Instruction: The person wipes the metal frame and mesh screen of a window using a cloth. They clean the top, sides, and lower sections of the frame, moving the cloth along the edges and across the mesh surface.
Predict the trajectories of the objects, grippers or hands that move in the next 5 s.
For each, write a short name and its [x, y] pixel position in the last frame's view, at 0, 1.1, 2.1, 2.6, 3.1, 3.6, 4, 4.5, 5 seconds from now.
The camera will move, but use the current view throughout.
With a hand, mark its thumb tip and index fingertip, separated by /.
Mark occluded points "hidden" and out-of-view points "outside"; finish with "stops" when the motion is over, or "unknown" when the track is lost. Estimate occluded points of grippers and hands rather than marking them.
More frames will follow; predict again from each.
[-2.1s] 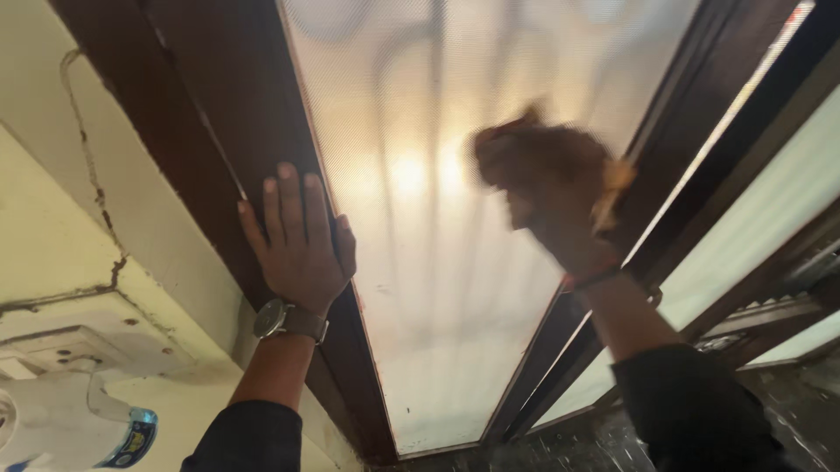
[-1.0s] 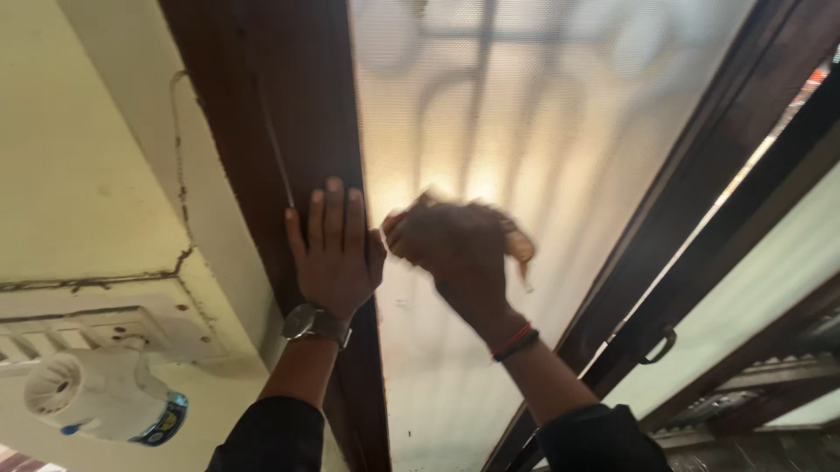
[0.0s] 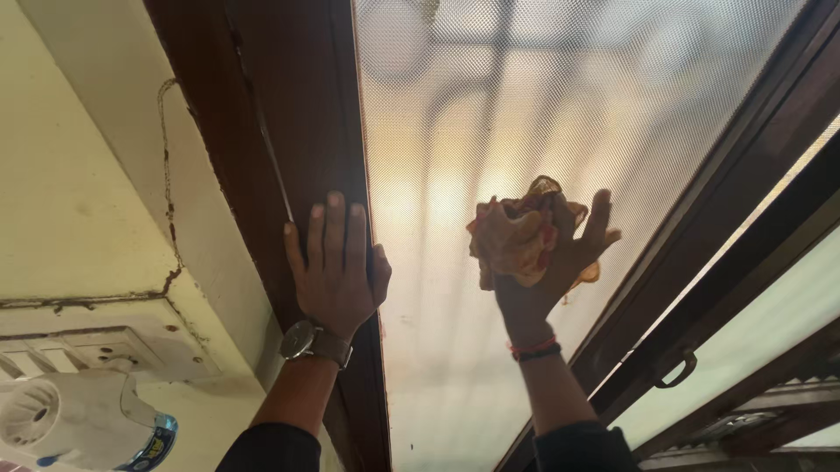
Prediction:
orange patterned cloth: [528, 236] [631, 194] [606, 167] [552, 158] [493, 185] [605, 175] [478, 194] [520, 189] [595, 184]
left hand: [373, 244]/[355, 207] [373, 244]/[349, 207] [359, 207]/[338, 167] [358, 212]/[333, 174] [373, 215]/[349, 177] [361, 215]/[340, 177] stops
right hand: [530, 216]/[535, 206] [496, 216]/[523, 178] [542, 169]/[550, 150] [494, 178]/[487, 161] [444, 200]/[433, 189] [546, 180]/[599, 146] [435, 215]/[430, 189] [464, 204]/[475, 164] [552, 183]/[593, 153]

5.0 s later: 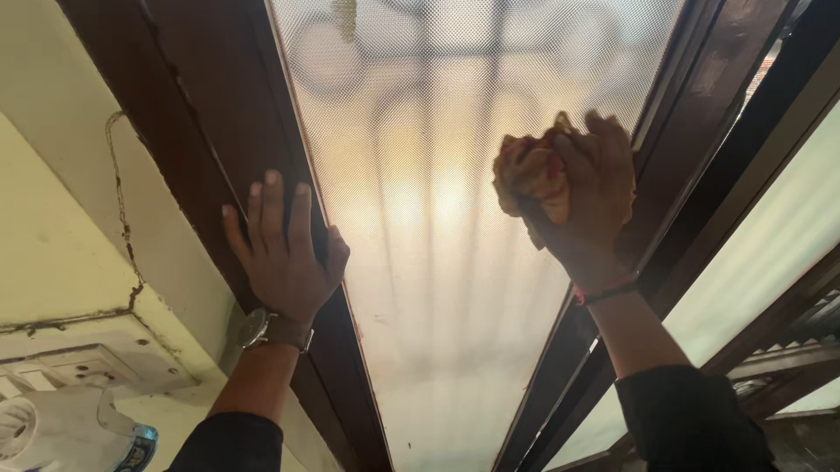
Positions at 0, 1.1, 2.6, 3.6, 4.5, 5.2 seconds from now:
orange patterned cloth: [551, 177] [560, 172] [445, 274] [570, 232] [469, 280] [478, 266]
right hand: [511, 178]/[546, 146] [623, 146]/[536, 163] [408, 288]/[398, 278] [514, 244]/[517, 237] [444, 293]/[448, 271] [454, 283]/[461, 248]

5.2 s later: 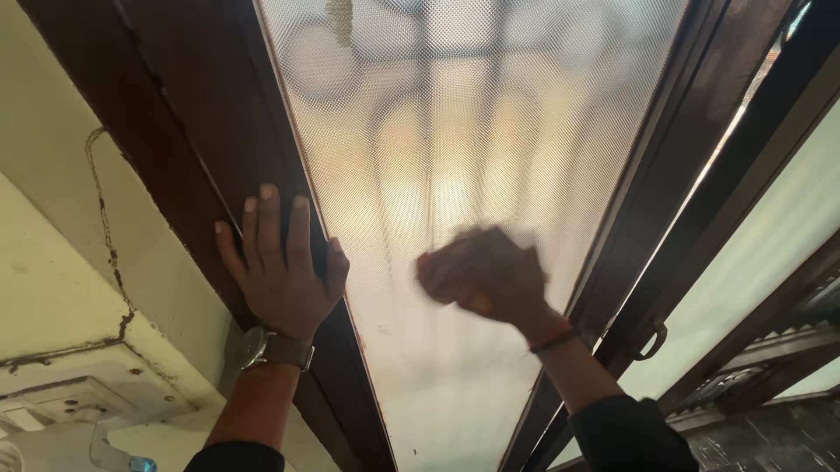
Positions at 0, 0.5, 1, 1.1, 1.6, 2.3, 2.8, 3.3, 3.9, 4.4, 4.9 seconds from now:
orange patterned cloth: [475, 265] [449, 271] [424, 288] [444, 273] [385, 305] [439, 275] [435, 233] [453, 189] [488, 173] [533, 204] [454, 153]
right hand: [452, 282]/[458, 247] [426, 285]/[431, 248] [407, 300]/[406, 287] [418, 294]/[419, 289] [368, 299]/[369, 293] [407, 285]/[404, 269] [441, 232]/[433, 223] [429, 210]/[437, 204] [437, 191]/[450, 165] [496, 201]/[502, 184] [413, 168]/[447, 128]

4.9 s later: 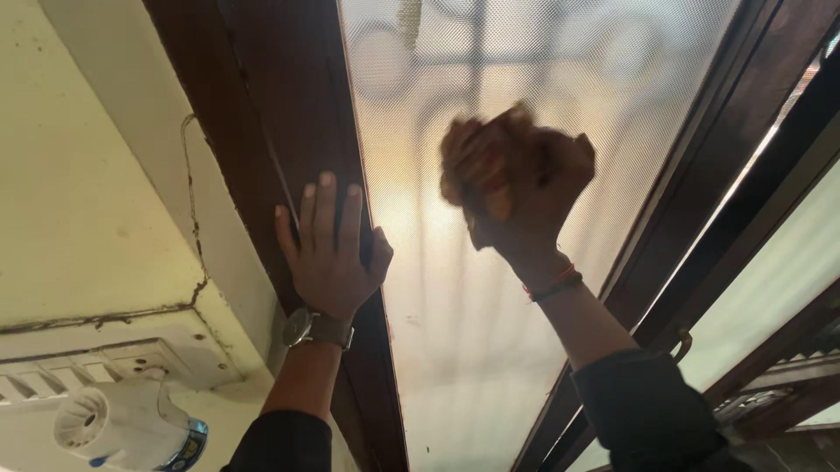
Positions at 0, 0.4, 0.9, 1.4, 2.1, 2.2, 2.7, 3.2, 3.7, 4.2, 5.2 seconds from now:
orange patterned cloth: [496, 160] [397, 185] [549, 198] [574, 235] [525, 176] [566, 177] [407, 180] [561, 173] [439, 174] [503, 194] [417, 198]
left hand: [373, 226]/[352, 189] [406, 227]/[344, 190] [558, 221]/[566, 181] [604, 277]/[596, 221] [559, 200]/[559, 160] [605, 204]/[611, 168] [447, 186]/[431, 165] [585, 192]/[592, 162] [464, 184]/[462, 155] [534, 212]/[534, 182] [448, 208]/[447, 184]
right hand: [457, 173]/[492, 137] [371, 224]/[388, 153] [653, 126]/[733, 64] [661, 115]/[731, 60] [662, 124]/[725, 65] [659, 125]/[723, 64] [656, 129]/[714, 69] [656, 127]/[717, 65] stops

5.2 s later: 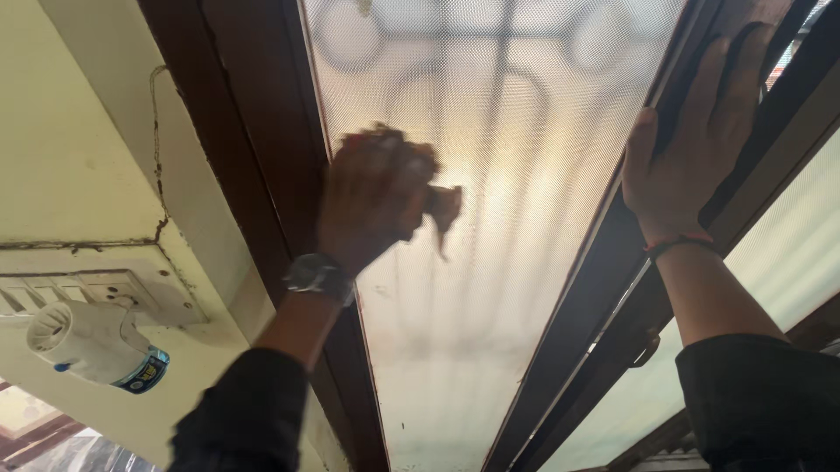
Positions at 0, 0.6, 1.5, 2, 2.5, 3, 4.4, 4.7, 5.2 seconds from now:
orange patterned cloth: [396, 177] [545, 181] [549, 171] [450, 153] [410, 167] [559, 182] [579, 151] [573, 194] [551, 171]
left hand: [429, 191]/[427, 165] [569, 200]/[577, 171] [580, 191]/[588, 163] [483, 169]/[476, 137] [435, 184]/[434, 152] [583, 202]/[598, 170] [602, 174]/[612, 138] [593, 214]/[615, 183] [581, 192]/[591, 167]
right hand: [649, 114]/[720, 55] [644, 120]/[718, 53] [672, 120]/[723, 53] [673, 116]/[728, 53] [663, 114]/[717, 54] [678, 121]/[716, 55] stops

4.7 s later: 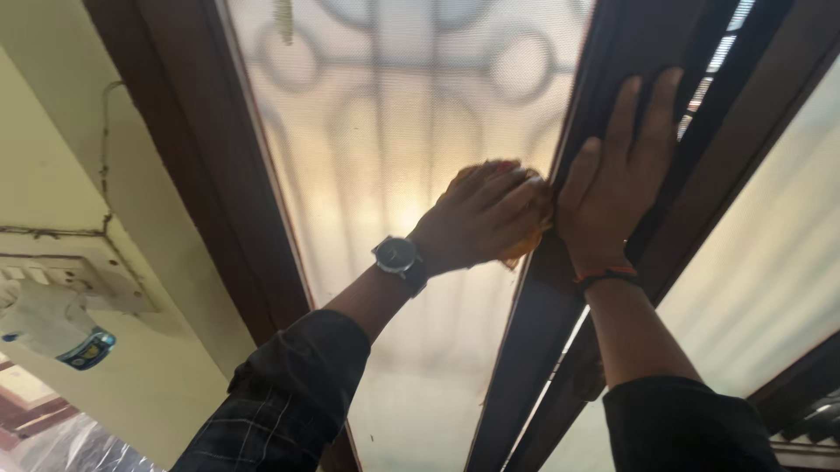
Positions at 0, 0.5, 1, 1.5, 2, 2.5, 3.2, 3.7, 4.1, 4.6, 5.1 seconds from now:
orange patterned cloth: [507, 207] [489, 185] [449, 173] [387, 183] [426, 189] [321, 159] [328, 238] [460, 271] [334, 236] [484, 240] [332, 160]
left hand: [528, 227]/[542, 198] [519, 205]/[523, 182] [477, 196]/[477, 166] [414, 207]/[414, 193] [460, 208]/[452, 180] [341, 163]/[318, 135] [352, 255]/[343, 230] [491, 289]/[474, 273] [359, 257]/[360, 234] [510, 259]/[507, 239] [354, 169]/[344, 137]
right hand: [598, 139]/[633, 79] [597, 139]/[635, 85] [601, 139]/[642, 80] [608, 138]/[651, 84] [607, 145]/[645, 88] [607, 145]/[645, 90] [608, 141]/[646, 87] [607, 147]/[648, 94] [592, 151]/[655, 100] [578, 156]/[656, 97] [575, 159]/[650, 101]

